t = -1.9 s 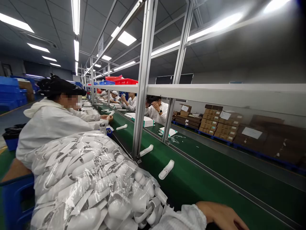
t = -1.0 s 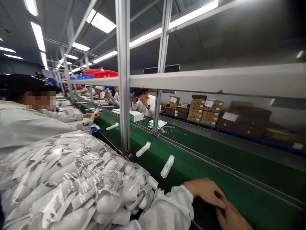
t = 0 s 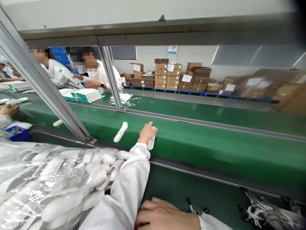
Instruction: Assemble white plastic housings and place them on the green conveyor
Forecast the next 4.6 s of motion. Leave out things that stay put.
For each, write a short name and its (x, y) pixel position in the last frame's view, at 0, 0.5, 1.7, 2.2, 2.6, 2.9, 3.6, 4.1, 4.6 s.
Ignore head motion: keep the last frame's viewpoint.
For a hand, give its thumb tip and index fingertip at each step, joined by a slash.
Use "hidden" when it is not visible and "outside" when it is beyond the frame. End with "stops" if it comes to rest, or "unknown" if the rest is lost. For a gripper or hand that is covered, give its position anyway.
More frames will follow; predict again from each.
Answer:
long white plastic housing: (152, 139) (160, 142) (161, 145) (166, 149) stops
long white plastic housing: (120, 132) (120, 132) (120, 132) (150, 143) (156, 144) (162, 143) (166, 143) (172, 149) (182, 186)
small white plastic cover: hidden (162, 201) (173, 150) hidden hidden hidden hidden hidden hidden
small white plastic cover: hidden hidden hidden hidden hidden (166, 145) (168, 149) (175, 152) hidden
left hand: (156, 129)/(152, 123) (162, 131)/(160, 129) (169, 136)/(166, 134) (152, 127)/(149, 124) (159, 132)/(157, 131) (164, 133)/(162, 132) (167, 133)/(164, 133) (177, 138)/(171, 130) (163, 141)/(161, 139)
right hand: outside (164, 199)/(155, 197) (173, 153)/(172, 147) unknown

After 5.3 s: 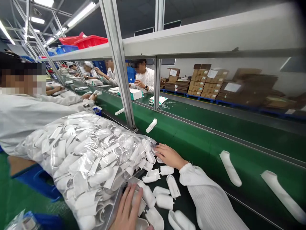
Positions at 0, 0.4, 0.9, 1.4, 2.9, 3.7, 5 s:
long white plastic housing: (151, 125) (151, 125) (151, 125) (151, 125) (221, 147) (272, 173) (272, 173)
long white plastic housing: (120, 111) (120, 111) (120, 111) (120, 111) (120, 111) (120, 111) (156, 128)
small white plastic cover: hidden hidden (167, 159) (205, 156) (200, 151) hidden hidden
right hand: (157, 154)/(153, 149) (158, 146)/(151, 142) (170, 155)/(160, 152) (201, 156)/(205, 152) (194, 161)/(190, 153) (205, 153)/(203, 148) (201, 155)/(203, 155)

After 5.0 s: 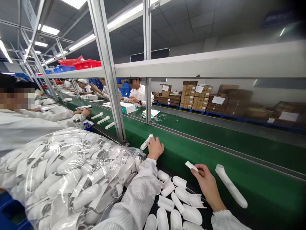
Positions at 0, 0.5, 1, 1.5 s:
long white plastic housing: (146, 142) (167, 150) (183, 156) (185, 157)
small white plastic cover: (191, 166) (188, 164) (183, 165) (186, 166)
left hand: (162, 144)/(159, 139) (170, 148)/(165, 136) (182, 149)/(180, 144) (184, 150)/(182, 148)
right hand: (193, 169)/(195, 168) (189, 168)/(188, 161) (186, 171)/(183, 161) (189, 172)/(185, 163)

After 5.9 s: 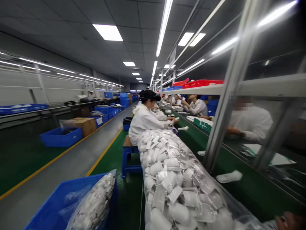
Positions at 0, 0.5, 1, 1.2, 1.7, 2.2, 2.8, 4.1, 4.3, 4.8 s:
long white plastic housing: (229, 177) (229, 177) (229, 177) (229, 177) (229, 177) (284, 213) outside hidden hidden hidden
long white plastic housing: (202, 153) (202, 153) (202, 153) (202, 153) (202, 153) (202, 153) (202, 153) outside outside hidden

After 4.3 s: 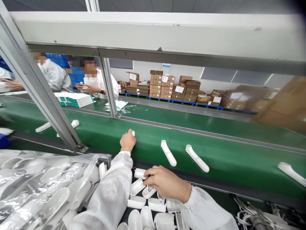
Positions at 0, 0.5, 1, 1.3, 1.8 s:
long white plastic housing: (131, 136) (150, 148) (153, 149) (156, 149) (161, 149)
small white plastic cover: (138, 186) (161, 154) (160, 157) (159, 157) (163, 153)
left hand: (133, 136)/(131, 131) (150, 139)/(146, 136) (152, 139)/(147, 138) (155, 140)/(150, 139) (160, 142)/(158, 141)
right hand: (150, 184)/(145, 190) (164, 156)/(159, 150) (161, 160)/(157, 156) (160, 161)/(155, 156) (164, 159)/(160, 152)

